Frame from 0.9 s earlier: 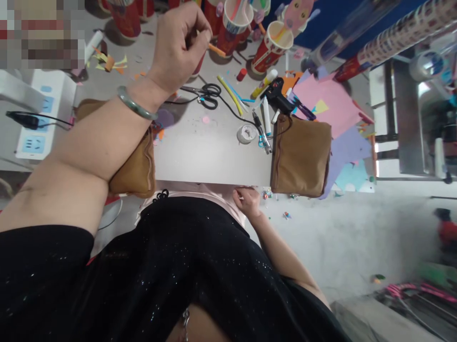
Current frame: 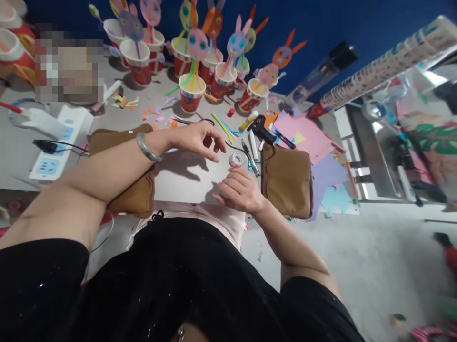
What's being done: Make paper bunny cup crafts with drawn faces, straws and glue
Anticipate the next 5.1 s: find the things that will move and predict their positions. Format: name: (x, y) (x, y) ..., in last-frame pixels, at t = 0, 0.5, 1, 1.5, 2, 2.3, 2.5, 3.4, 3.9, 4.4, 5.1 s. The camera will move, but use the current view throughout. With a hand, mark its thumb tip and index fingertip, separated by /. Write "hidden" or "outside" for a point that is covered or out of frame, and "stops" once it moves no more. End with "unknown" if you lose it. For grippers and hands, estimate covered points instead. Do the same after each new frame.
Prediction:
red paper cup with pink bunny face, orange ears and straws: (192, 85) (192, 85) (192, 85) (192, 85) (192, 85) (192, 85) (192, 85) (193, 68) stops
small pink paper circle: hidden (223, 145) (221, 132) (222, 131) (226, 108) (224, 97) (223, 93) (218, 101) stops
left hand: (218, 164)/(222, 154) (221, 150)/(220, 147) (224, 138)/(216, 134) (225, 136)/(218, 133) (208, 90)/(205, 91) (215, 85)/(218, 87) (218, 89)/(219, 92) (211, 96)/(220, 90) (212, 100)/(222, 93) stops
right hand: (211, 194)/(218, 190) (202, 182)/(210, 177) (224, 146)/(221, 146) (226, 135)/(224, 137) (223, 104)/(230, 117) (221, 96)/(228, 107) (221, 93)/(227, 103) (217, 100)/(220, 108) stops

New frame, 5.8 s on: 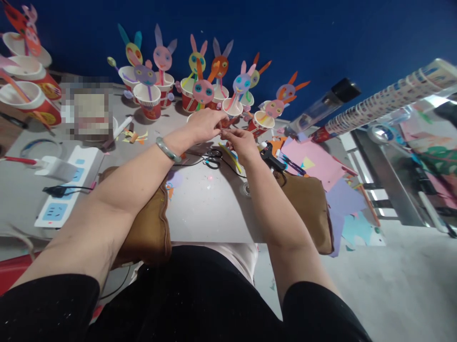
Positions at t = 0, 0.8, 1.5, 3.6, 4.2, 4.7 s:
red paper cup with pink bunny face, orange ears and straws: (200, 108) (200, 108) (200, 109) (198, 120) stops
small pink paper circle: (210, 179) (210, 179) (210, 179) hidden (224, 146) (216, 153)
left hand: (222, 128)/(228, 121) (220, 129)/(227, 121) (220, 129)/(227, 121) (206, 104)/(214, 101) (203, 139)/(201, 144) (215, 155)/(209, 156)
right hand: (220, 132)/(221, 133) (220, 130)/(221, 134) (220, 131)/(222, 135) (211, 177)/(210, 177) (226, 146)/(222, 147) (220, 157)/(214, 154)

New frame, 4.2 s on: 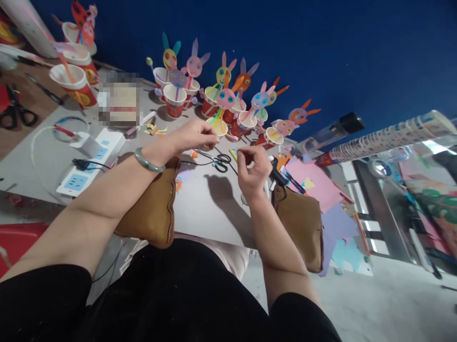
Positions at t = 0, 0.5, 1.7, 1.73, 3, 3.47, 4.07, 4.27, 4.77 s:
small pink paper circle: (238, 151) (230, 156) (224, 149) (225, 149) (221, 140) (219, 137) (216, 136) (206, 141) (195, 138)
left hand: (220, 141)/(216, 146) (229, 157)/(222, 157) (224, 153)/(225, 143) (224, 153)/(225, 144) (218, 142)/(219, 139) (217, 138)/(215, 134) (206, 124)/(206, 122) (194, 131)/(196, 121) (190, 140)/(195, 135)
right hand: (239, 151)/(236, 152) (232, 161)/(226, 157) (222, 148)/(226, 155) (221, 149)/(226, 156) (221, 140)/(223, 147) (220, 136)/(223, 143) (216, 133)/(219, 141) (205, 139)/(210, 144) (197, 137)/(198, 141)

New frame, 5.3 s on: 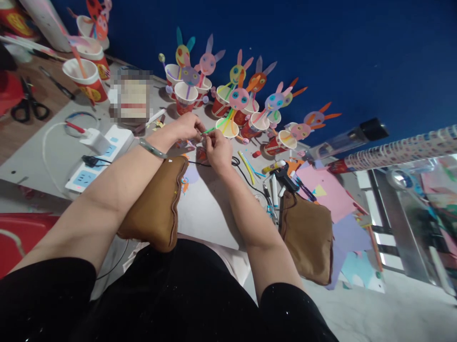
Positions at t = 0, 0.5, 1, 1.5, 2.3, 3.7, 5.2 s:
left hand: (199, 140)/(204, 136) (203, 137)/(204, 136) (203, 134)/(203, 135) stops
right hand: (207, 137)/(205, 138) (207, 135)/(205, 135) (209, 136)/(207, 133) (203, 145)/(201, 142) (206, 154)/(203, 148) (218, 143)/(223, 131) (218, 144)/(223, 132)

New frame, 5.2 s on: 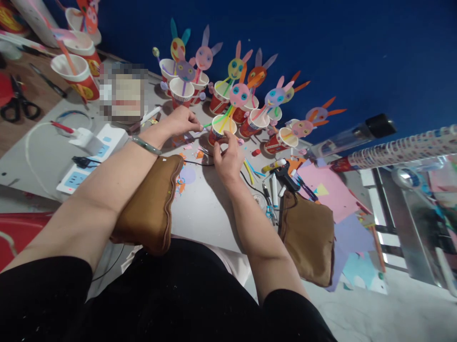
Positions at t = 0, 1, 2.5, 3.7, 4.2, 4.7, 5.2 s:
left hand: (201, 130)/(197, 130) (202, 125)/(199, 127) (203, 121)/(198, 130) (201, 128)/(196, 129) (201, 133)/(198, 131) (201, 125)/(201, 126) (202, 128)/(199, 130)

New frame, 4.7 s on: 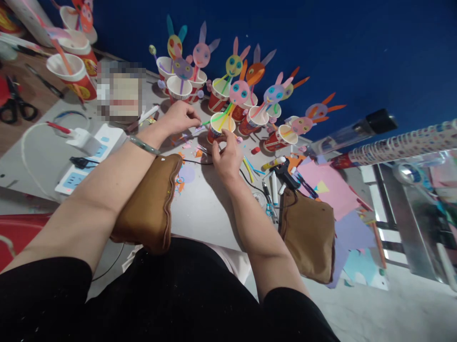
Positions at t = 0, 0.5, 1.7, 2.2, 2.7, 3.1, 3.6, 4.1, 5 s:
red paper cup with pink bunny face, orange ears and straws: (224, 122) (224, 122) (225, 121) (256, 103) (232, 98) (226, 101) (224, 103) (222, 103) (217, 102)
left hand: (200, 124)/(199, 125) (200, 126)/(197, 129) (206, 111)/(199, 123) (202, 143)/(207, 133) (208, 142)/(213, 135) (212, 152)/(212, 155) (208, 155)/(213, 155) (208, 158)/(211, 157) (207, 158)/(207, 158)
right hand: (214, 141)/(218, 129) (214, 141)/(219, 129) (221, 139)/(222, 131) (249, 120)/(248, 121) (230, 113)/(229, 113) (226, 114)/(224, 113) (224, 116)/(223, 115) (220, 115)/(219, 115) (214, 120)/(216, 108)

